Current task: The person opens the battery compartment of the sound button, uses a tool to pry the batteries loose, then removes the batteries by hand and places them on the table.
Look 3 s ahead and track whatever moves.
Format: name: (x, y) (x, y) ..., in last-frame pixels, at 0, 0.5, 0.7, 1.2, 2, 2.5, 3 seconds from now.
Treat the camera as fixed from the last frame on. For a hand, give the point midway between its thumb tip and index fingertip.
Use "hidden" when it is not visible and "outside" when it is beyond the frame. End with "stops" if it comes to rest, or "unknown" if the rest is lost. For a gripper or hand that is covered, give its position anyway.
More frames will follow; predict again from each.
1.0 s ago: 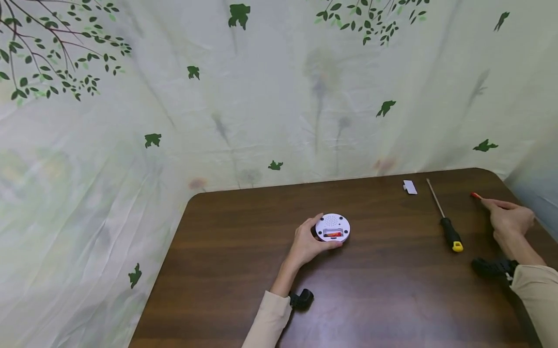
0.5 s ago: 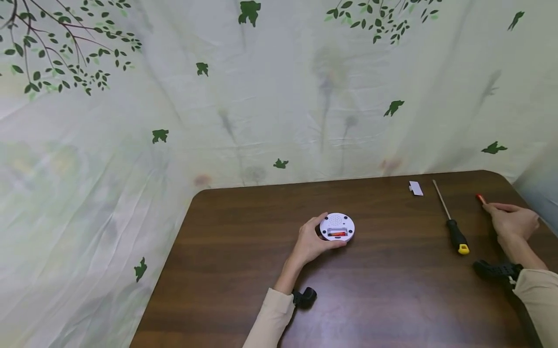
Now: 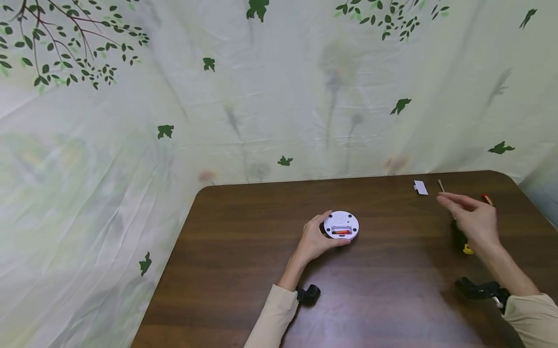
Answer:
orange and black battery: (342, 232) (342, 232) (340, 232) (348, 226) (426, 195) (481, 198) (480, 202)

